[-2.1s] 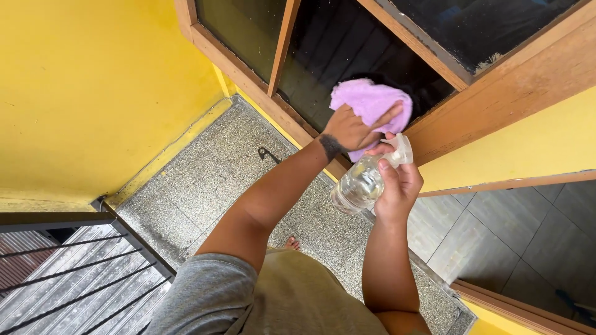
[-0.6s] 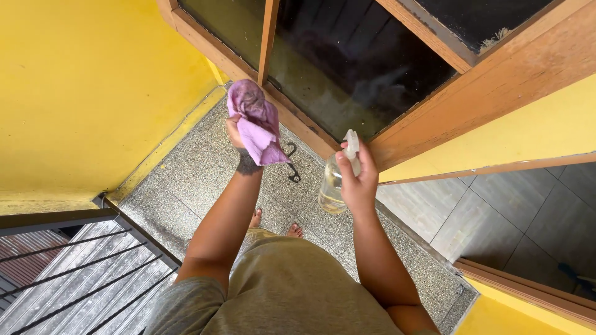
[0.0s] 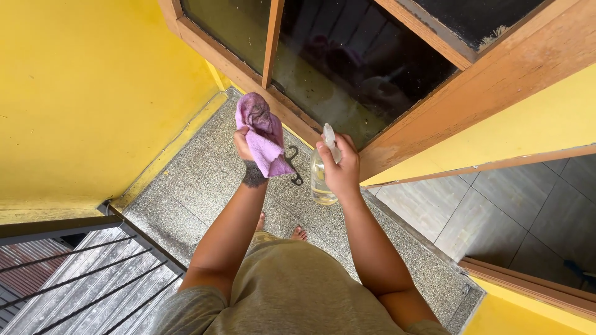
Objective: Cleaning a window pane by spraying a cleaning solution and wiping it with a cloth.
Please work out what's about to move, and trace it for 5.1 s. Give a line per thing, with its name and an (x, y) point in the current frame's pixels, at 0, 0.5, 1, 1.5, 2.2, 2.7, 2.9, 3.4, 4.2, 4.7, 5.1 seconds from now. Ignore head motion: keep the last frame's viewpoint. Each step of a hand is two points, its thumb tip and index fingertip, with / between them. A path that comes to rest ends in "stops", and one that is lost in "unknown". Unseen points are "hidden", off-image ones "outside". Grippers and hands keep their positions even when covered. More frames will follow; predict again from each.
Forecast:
pink cleaning cloth: (262, 135) (249, 137) (247, 137) (251, 134) (278, 64) (366, 60) (382, 89) (303, 33) (335, 87) (304, 32) (312, 23)
clear spray bottle: (325, 169) (314, 167) (312, 163) (314, 166) (350, 178) (362, 180) (356, 178) (346, 169) (337, 164) stops
left hand: (259, 122)/(266, 125) (242, 125)/(248, 130) (235, 124)/(240, 130) (240, 127)/(242, 131) (288, 78)/(288, 69) (393, 88)/(404, 57) (396, 119)/(417, 99) (320, 32)/outside (348, 112)/(363, 89) (318, 19)/outside (333, 18)/outside
right hand: (320, 143)/(323, 136) (312, 138)/(314, 136) (314, 134)/(315, 131) (323, 141)/(323, 135) (368, 158)/(376, 141) (382, 164)/(388, 151) (377, 162)/(384, 146) (362, 153)/(361, 143) (352, 150)/(360, 130) (344, 152)/(351, 133) (348, 152)/(356, 134)

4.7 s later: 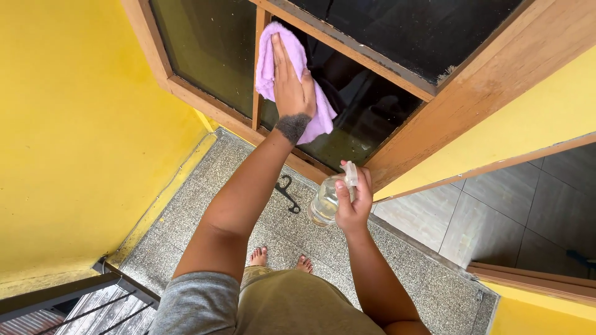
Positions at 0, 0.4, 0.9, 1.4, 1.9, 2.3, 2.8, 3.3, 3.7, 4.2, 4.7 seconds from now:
pink cleaning cloth: (290, 82) (295, 73) (349, 96) (365, 100) (366, 101) (369, 103) (373, 105) (350, 131) (352, 98) (362, 118) (331, 102)
clear spray bottle: (331, 196) (335, 196) (336, 196) (335, 198) (339, 198) (349, 200) (347, 199) (344, 206) (362, 211) (374, 223) (376, 215)
left hand: (300, 70)/(276, 39) (313, 67)/(286, 36) (375, 124)/(390, 98) (382, 128)/(411, 112) (381, 128)/(400, 120) (388, 127)/(407, 117) (383, 123)/(406, 117) (355, 156)/(376, 147) (375, 119)/(353, 121) (382, 146)/(365, 147) (364, 117)/(361, 96)
right hand: (340, 182)/(344, 164) (344, 181)/(348, 164) (348, 183)/(353, 165) (347, 184)/(352, 166) (351, 184)/(358, 165) (362, 187)/(367, 168) (359, 188)/(363, 168) (355, 194)/(361, 173) (378, 201)/(383, 180) (392, 212)/(397, 189) (390, 203)/(393, 181)

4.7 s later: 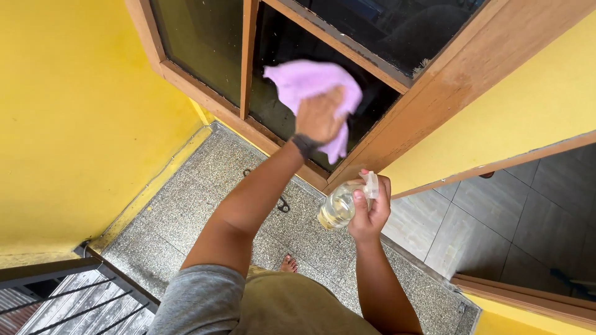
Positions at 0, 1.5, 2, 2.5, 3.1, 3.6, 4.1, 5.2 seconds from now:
pink cleaning cloth: (315, 93) (296, 109) (286, 63) (272, 107) (295, 136) (332, 111) (315, 142) (267, 136)
clear spray bottle: (345, 203) (340, 198) (345, 197) (349, 204) (343, 208) (348, 205) (337, 204) (318, 213)
left hand: (346, 111)/(344, 89) (321, 100)/(300, 80) (302, 42)/(274, 14) (281, 94)/(259, 73) (304, 125)/(282, 119) (351, 149)/(369, 129) (330, 172)/(343, 160) (275, 166)/(283, 148)
right hand: (358, 191)/(364, 170) (354, 187)/(358, 166) (360, 185)/(362, 169) (364, 193)/(367, 176) (357, 198)/(360, 178) (362, 196)/(367, 178) (349, 194)/(354, 175) (329, 202)/(335, 184)

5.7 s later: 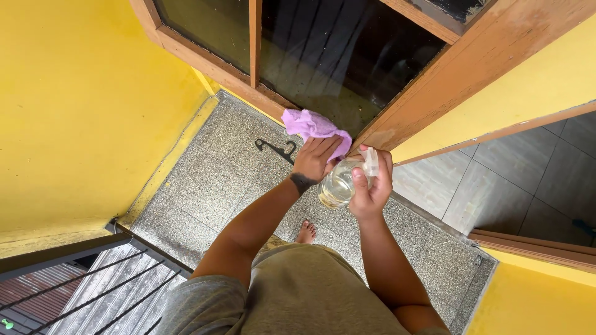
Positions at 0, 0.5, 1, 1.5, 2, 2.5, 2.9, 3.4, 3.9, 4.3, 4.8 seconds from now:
pink cleaning cloth: (317, 129) (303, 125) (293, 119) (285, 111) (313, 124) (331, 100) (311, 41) (334, 74) (372, 49) (353, 90) (344, 51)
clear spray bottle: (345, 181) (355, 180) (362, 183) (365, 185) (361, 186) (377, 189) (375, 180) (377, 172) (376, 165) (367, 160) (369, 163)
left hand: (335, 157)/(342, 140) (325, 151)/(332, 136) (303, 136)/(309, 120) (297, 131)/(301, 113) (326, 140)/(325, 118) (351, 122)/(365, 107) (345, 36)/(322, 1) (359, 93)/(362, 68) (400, 82)/(413, 49) (369, 119)/(388, 99) (370, 71)/(378, 39)
right hand: (356, 169)/(361, 147) (369, 170)/(374, 150) (376, 171)/(382, 151) (379, 174)/(385, 154) (374, 175)/(377, 155) (392, 177)/(397, 158) (391, 168)/(394, 150) (392, 160)/(397, 140) (388, 151)/(392, 132) (381, 148)/(384, 128) (386, 150)/(391, 130)

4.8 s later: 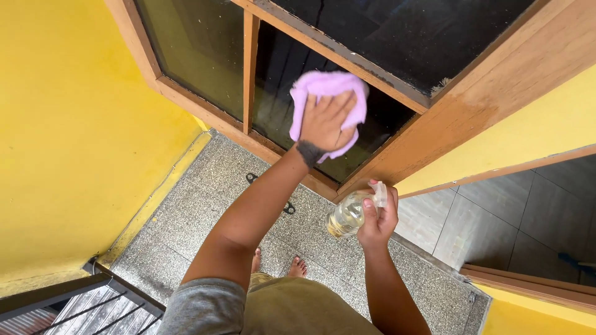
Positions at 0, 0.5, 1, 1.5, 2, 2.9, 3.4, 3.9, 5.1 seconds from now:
pink cleaning cloth: (328, 107) (283, 100) (299, 141) (322, 162) (299, 170) (269, 160) (264, 152) (299, 176) (298, 179)
clear spray bottle: (353, 212) (356, 218) (339, 218) (329, 224) (318, 217) (318, 212) (316, 212) (316, 216) (331, 228)
left hand: (352, 124)/(358, 98) (290, 89)/(267, 61) (311, 130)/(284, 117) (340, 188)/(344, 168) (301, 189)/(309, 171) (245, 162)/(250, 149) (263, 155)/(262, 140) (306, 188)/(313, 176) (307, 192)/(314, 177)
right hand: (368, 200)/(372, 181) (373, 207)/(377, 191) (352, 207)/(357, 186) (340, 210)/(342, 190) (330, 204)/(332, 183) (331, 198)/(333, 178) (328, 198)/(330, 178) (330, 203)/(332, 182) (344, 210)/(347, 191)

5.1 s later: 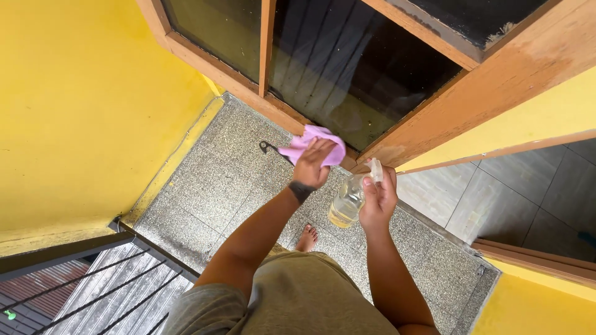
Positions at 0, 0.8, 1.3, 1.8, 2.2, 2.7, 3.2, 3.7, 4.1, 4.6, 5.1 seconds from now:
pink cleaning cloth: (316, 147) (309, 138) (287, 159) (248, 157) (248, 152) (263, 133) (297, 65) (298, 98) (294, 36) (335, 42) (386, 84)
clear spray bottle: (351, 197) (359, 204) (337, 193) (315, 178) (301, 169) (305, 166) (335, 175) (348, 184) (363, 186) (352, 184) (358, 186)
left hand: (325, 161)/(333, 145) (314, 152)/(322, 137) (273, 156)/(282, 156) (230, 144)/(240, 133) (224, 146)/(232, 133) (244, 129)/(255, 112) (331, 83)/(326, 58) (335, 106)/(317, 91) (334, 41)/(318, 11) (383, 68)/(375, 35) (408, 125)/(430, 91)
right hand: (367, 179)/(371, 160) (371, 182)/(373, 166) (348, 166)/(343, 162) (322, 145)/(321, 143) (310, 138)/(307, 137) (320, 135)/(317, 129) (351, 149)/(349, 135) (362, 161)/(358, 146) (382, 163)/(379, 146) (364, 163)/(360, 145) (373, 174)/(370, 152)

